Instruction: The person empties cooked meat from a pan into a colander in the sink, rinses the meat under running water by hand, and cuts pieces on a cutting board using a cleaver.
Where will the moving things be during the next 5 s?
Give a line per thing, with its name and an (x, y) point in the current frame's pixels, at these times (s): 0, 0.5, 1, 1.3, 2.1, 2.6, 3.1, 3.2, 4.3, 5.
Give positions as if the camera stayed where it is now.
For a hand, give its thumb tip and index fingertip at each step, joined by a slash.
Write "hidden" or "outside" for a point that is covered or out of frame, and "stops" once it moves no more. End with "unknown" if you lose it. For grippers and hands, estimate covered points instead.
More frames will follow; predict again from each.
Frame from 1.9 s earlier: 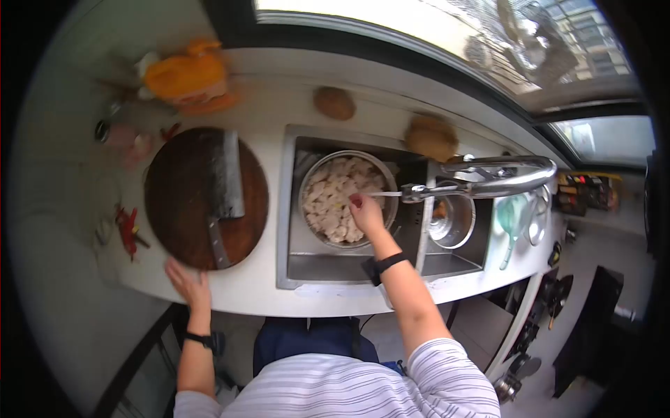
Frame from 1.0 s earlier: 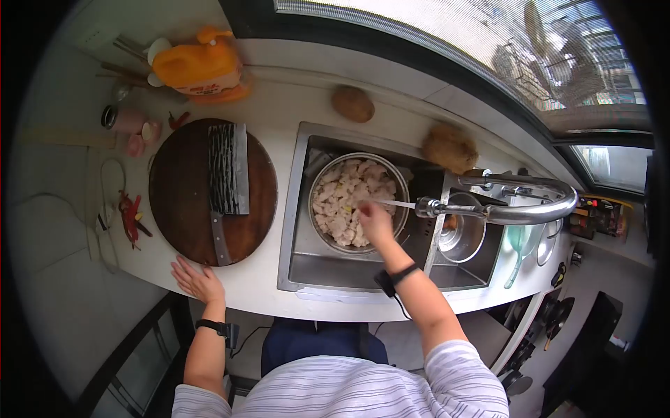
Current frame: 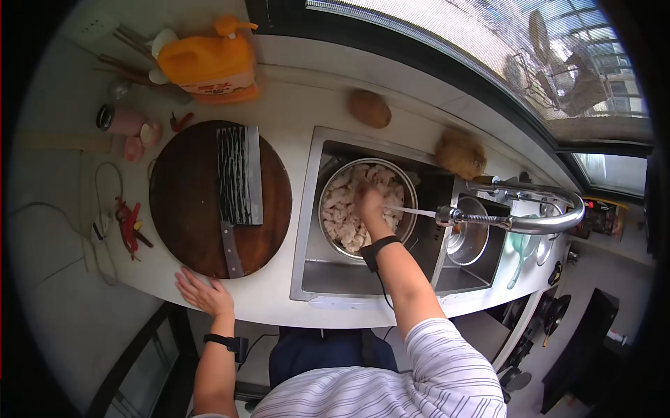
steel colander of meat: (366, 208) (366, 208) (366, 208) (366, 208) (366, 208) (366, 208) (366, 208) (366, 208) (375, 219) (392, 234)
left hand: (208, 279)/(182, 268) (210, 279)/(184, 267) (209, 280)/(185, 267) (209, 281)/(184, 268) (200, 296)/(176, 291) (201, 390)/(193, 386) (199, 377)/(194, 366) (254, 376)/(253, 361) (333, 167)/(325, 167) (312, 215)/(318, 224)
right hand: (357, 192)/(356, 188) (353, 193)/(354, 188) (385, 181)/(385, 177) (374, 181)/(378, 178) (334, 277)/(325, 275) (151, 321)/(150, 316) (353, 324)/(350, 313) (426, 294)/(424, 286) (427, 251)/(426, 246) (468, 247)/(462, 253)

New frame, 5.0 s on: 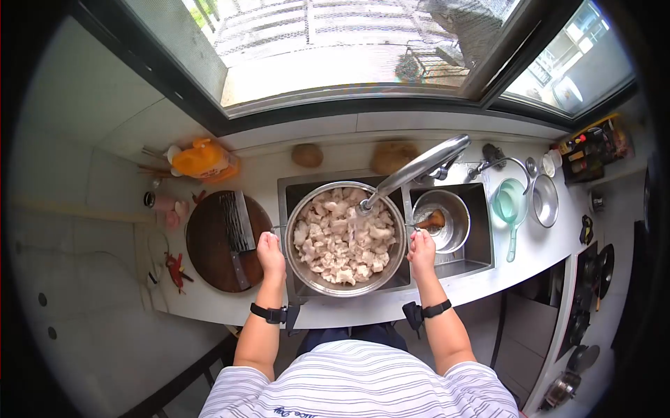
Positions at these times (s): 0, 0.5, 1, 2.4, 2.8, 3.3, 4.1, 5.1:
left hand: (274, 233)/(279, 237) (274, 234)/(280, 239) (294, 243)/(291, 240) (293, 267)/(295, 251) (292, 266)/(296, 251) (294, 266)/(295, 251) (292, 266)/(295, 252) (366, 202)/(369, 201)
right hand: (416, 230)/(411, 236) (407, 219)/(404, 226) (383, 215)/(379, 220) (350, 197)/(347, 203) (349, 214)/(359, 201) (341, 208)/(344, 200) (360, 221)/(364, 225) (373, 193)/(360, 196)

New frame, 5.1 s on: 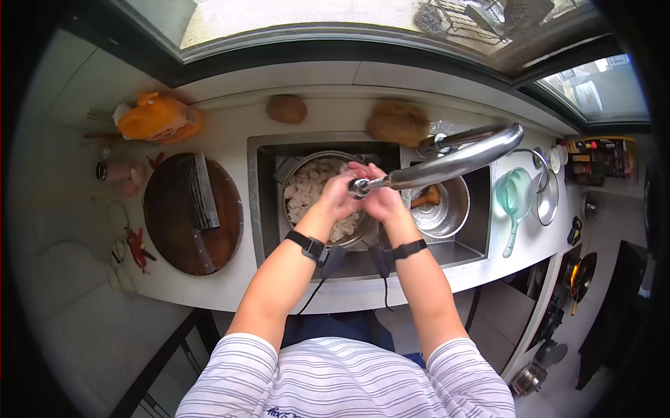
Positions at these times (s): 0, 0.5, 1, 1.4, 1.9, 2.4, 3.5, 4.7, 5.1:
left hand: (358, 176)/(363, 174) (352, 189)/(354, 189) (369, 237)/(368, 235) (366, 260)/(365, 256) (367, 247)/(362, 240) (367, 260)/(364, 262) (336, 185)/(328, 176) (330, 191)/(327, 178) (328, 191)/(331, 182)
right hand: (369, 165)/(351, 167) (344, 180)/(341, 181) (362, 172)/(358, 171) (351, 180)/(356, 178) (334, 212)/(335, 204) (339, 202)/(337, 197) (367, 197)/(363, 192) (341, 199)/(349, 195) (330, 203)/(330, 200)

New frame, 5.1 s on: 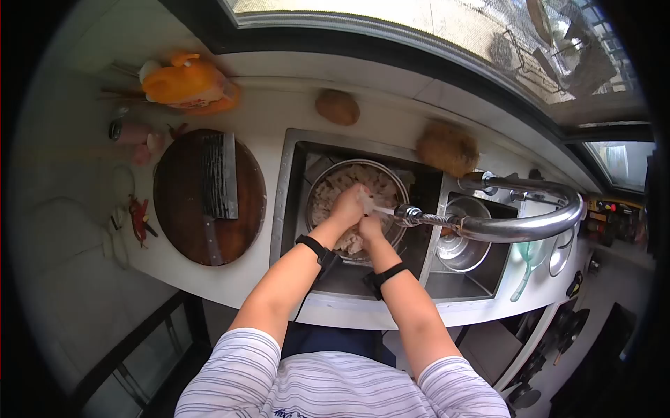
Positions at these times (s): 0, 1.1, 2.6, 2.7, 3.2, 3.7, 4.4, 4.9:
chrome gooseneck faucet: (505, 230) (505, 230) (505, 230) (505, 230) (506, 212) (507, 216) (509, 176) (512, 240)
left hand: (360, 204)/(366, 194) (376, 196)/(374, 197) (391, 190)/(395, 194) (395, 194)/(394, 196) (336, 213)/(336, 206) (301, 222)/(303, 214) (291, 228)/(293, 219) (276, 238)/(279, 229)
right hand: (356, 213)/(356, 210) (380, 194)/(369, 191) (399, 189)/(383, 193) (393, 190)/(377, 197) (413, 234)/(416, 203) (400, 232)/(399, 216) (410, 188)/(415, 174) (430, 249)/(432, 240)

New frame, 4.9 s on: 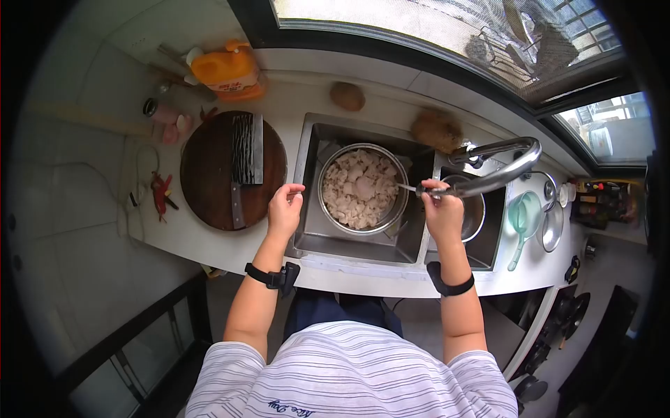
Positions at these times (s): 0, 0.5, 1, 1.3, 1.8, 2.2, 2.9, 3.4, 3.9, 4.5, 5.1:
chrome gooseneck faucet: (492, 182) (496, 192) (481, 153) (476, 128) (486, 176) (485, 181) (485, 181) (481, 166) (477, 149) (483, 165) (483, 165)
right hand: (426, 193)/(427, 184) (421, 216)/(418, 206) (400, 174)/(397, 165) (399, 143)/(400, 134) (419, 183)/(411, 167) (404, 164)/(385, 166) (382, 177)/(376, 179) (431, 194)/(433, 174) (422, 186)/(430, 183) (371, 198)/(376, 189) (377, 197)/(369, 199)

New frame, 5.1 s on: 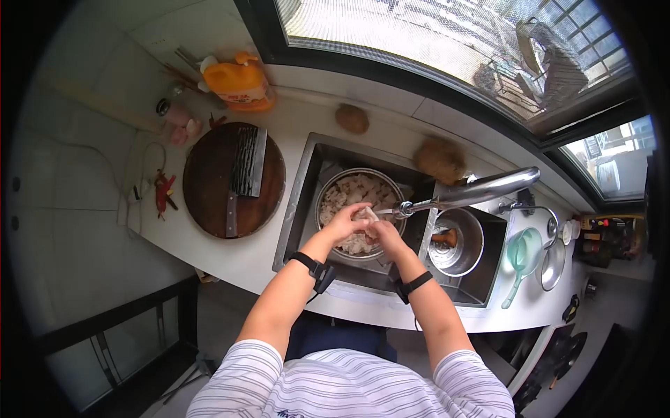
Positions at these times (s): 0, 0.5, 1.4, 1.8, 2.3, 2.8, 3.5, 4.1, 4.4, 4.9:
cleaver: (245, 173) (245, 173) (228, 175) (224, 189) (225, 179) (302, 243) (406, 301) (384, 263) (339, 238) (363, 257)
pale piece of meat: (366, 215) (320, 203) (230, 192) (229, 188) (229, 183) (245, 185) hidden hidden hidden hidden
pale piece of meat: hidden hidden hidden hidden hidden hidden hidden (344, 186) (296, 189) (325, 213)
left hand: (365, 219)/(367, 207) (313, 197)/(308, 193) (228, 193)/(226, 191) (228, 191)/(224, 190) (216, 191)/(211, 190) (246, 187)/(245, 178) (357, 202)/(361, 186) (345, 186)/(351, 188) (290, 190)/(286, 183) (323, 215)/(318, 209)
right hand: (371, 222)/(363, 224) (333, 209)/(336, 207) (238, 208)/(242, 201) (239, 217)/(242, 213) (235, 203)/(240, 199) (313, 278)/(321, 273) (398, 325)/(402, 323) (382, 293)/(388, 288) (346, 270)/(355, 259) (365, 287)/(375, 280)

